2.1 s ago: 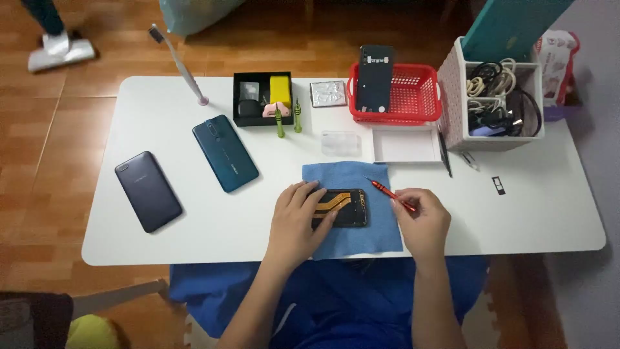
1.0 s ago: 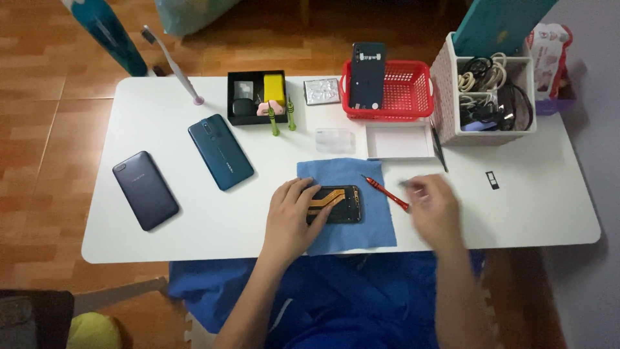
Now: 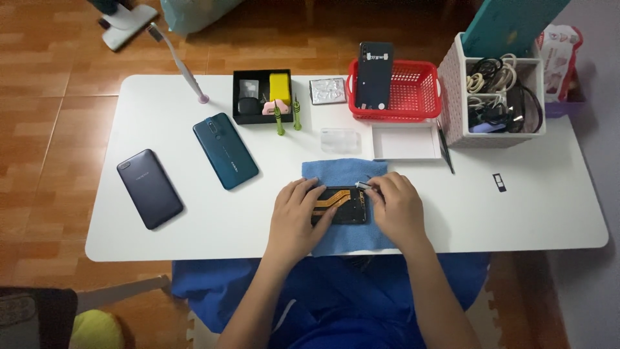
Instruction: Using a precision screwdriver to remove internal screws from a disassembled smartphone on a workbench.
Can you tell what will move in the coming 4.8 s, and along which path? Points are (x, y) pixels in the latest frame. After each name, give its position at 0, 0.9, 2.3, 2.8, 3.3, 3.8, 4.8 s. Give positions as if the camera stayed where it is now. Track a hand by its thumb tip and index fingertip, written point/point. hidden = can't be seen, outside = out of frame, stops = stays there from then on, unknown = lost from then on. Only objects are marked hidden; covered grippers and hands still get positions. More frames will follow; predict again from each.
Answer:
small silver cylindrical magnet: (364, 185) (357, 195) (360, 205) (359, 205) (357, 208) (358, 219) (367, 225)
right hand: (369, 189)/(370, 185) (363, 195)/(360, 192) (364, 204)/(362, 202) (363, 205)/(359, 203) (363, 206)/(359, 206) (362, 219)/(361, 217) (376, 216)/(372, 219)

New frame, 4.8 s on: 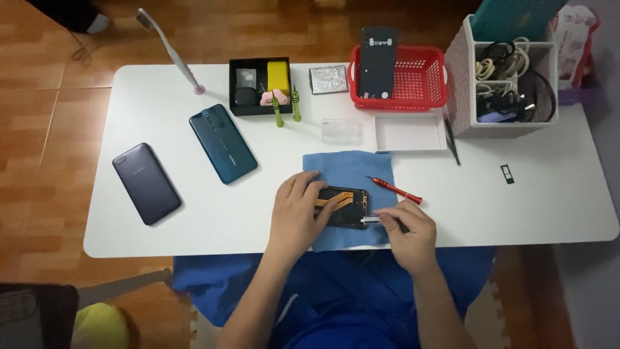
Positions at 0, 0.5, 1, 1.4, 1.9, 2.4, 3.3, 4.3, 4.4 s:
small silver cylindrical magnet: (370, 220) (362, 217) (363, 196) (362, 197) (365, 197) (368, 196) (366, 198) (361, 209) (359, 212)
left hand: (333, 202)/(325, 187) (333, 202)/(325, 185) (334, 202)/(325, 185) (333, 202)/(325, 186) (333, 202)/(326, 187) (332, 202)/(325, 185) (333, 202)/(325, 186) (353, 213)/(359, 211) (352, 214)/(360, 214)
right hand: (379, 210)/(375, 213) (371, 208)/(365, 209) (373, 186)/(368, 190) (372, 187)/(368, 190) (375, 186)/(370, 189) (378, 186)/(374, 188) (376, 187)/(372, 189) (370, 196)/(363, 196) (366, 198)/(361, 198)

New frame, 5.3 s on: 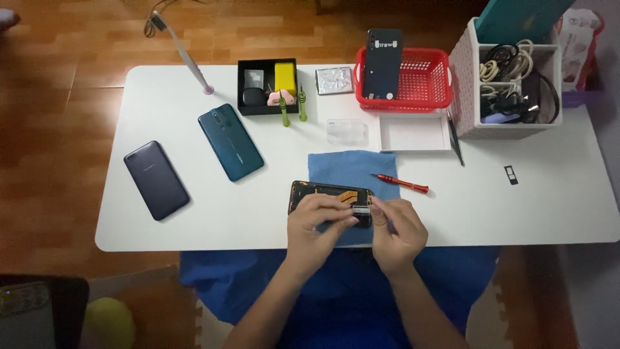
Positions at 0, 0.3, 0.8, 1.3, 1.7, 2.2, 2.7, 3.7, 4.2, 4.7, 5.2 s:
small silver cylindrical magnet: (360, 210) (362, 215) (364, 215) (358, 213) (355, 203) (337, 126) (339, 127) (338, 126) (339, 125) (396, 105) (436, 132)
left hand: (356, 219)/(352, 211) (360, 219)/(357, 214) (354, 217)/(350, 213) (351, 215)/(346, 210) (350, 205)/(347, 202) (331, 138)/(337, 135) (334, 136)/(338, 131) (333, 136)/(334, 131) (324, 131)/(329, 126) (342, 149)/(344, 131) (317, 225)/(312, 182)
right hand: (374, 202)/(372, 196) (372, 208)/(366, 207) (380, 209)/(380, 206) (370, 215)/(373, 206) (357, 204)/(354, 193) (351, 134)/(340, 124) (350, 129)/(339, 125) (349, 129)/(338, 125) (350, 129)/(341, 123) (382, 112)/(383, 96) (425, 135)/(427, 125)

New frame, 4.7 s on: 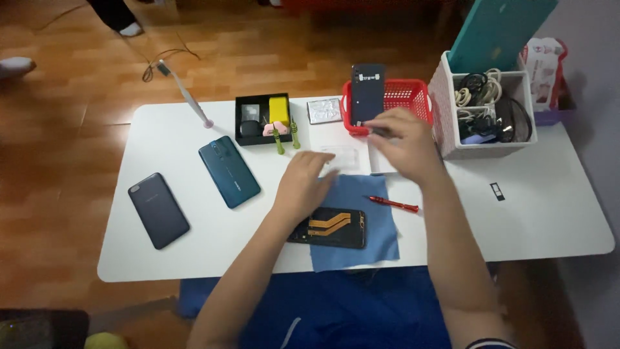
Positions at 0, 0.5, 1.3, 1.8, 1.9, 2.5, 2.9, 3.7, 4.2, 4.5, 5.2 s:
red precision screwdriver: (393, 204) (393, 204) (392, 199) (407, 193) (422, 199) (412, 221) (419, 212) (390, 156) (378, 177) (377, 178) (378, 182)
disassembled black smartphone with orange flex cables: (325, 227) (328, 225) (321, 223) (332, 243) (332, 236) (348, 229) (345, 224) (327, 222) stops
small silver cylindrical magnet: (380, 130) (420, 153) (407, 167) stops
left hand: (333, 173)/(333, 155) (312, 247)/(306, 205) (296, 204)/(290, 187) (369, 225)/(359, 195) (374, 227)/(364, 189) (374, 242)/(379, 187) (348, 251)/(349, 201) (345, 207)/(346, 187) (340, 203)/(342, 185) stops
right hand: (367, 137)/(367, 122) (411, 156)/(412, 147) (381, 203)/(384, 200) (403, 193)/(399, 191) (418, 200)/(412, 201) (394, 222)/(404, 222) (415, 217)/(416, 197) (376, 147)/(361, 153) (374, 150)/(367, 172) (370, 153)/(368, 171) (362, 165)/(361, 174)

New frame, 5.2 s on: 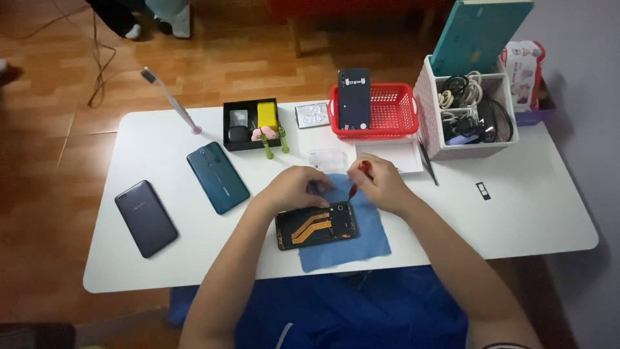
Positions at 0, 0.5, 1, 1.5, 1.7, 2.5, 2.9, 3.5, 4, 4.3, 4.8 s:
red precision screwdriver: (357, 182) (352, 187) (348, 192) stops
left hand: (327, 206)/(330, 185) (354, 199)/(357, 185) (357, 199)/(348, 193) (355, 201)/(353, 193) (363, 204)/(362, 189) (354, 201)/(360, 190) (353, 200)/(362, 193) (354, 201)/(360, 189) (353, 202)/(358, 187) (350, 204)/(358, 189) (351, 201)/(359, 192)
right hand: (349, 168)/(348, 177) (347, 174)/(339, 153) (346, 184)/(330, 165) (345, 188)/(330, 172) (343, 190)/(330, 173) (347, 188)/(332, 171) stops

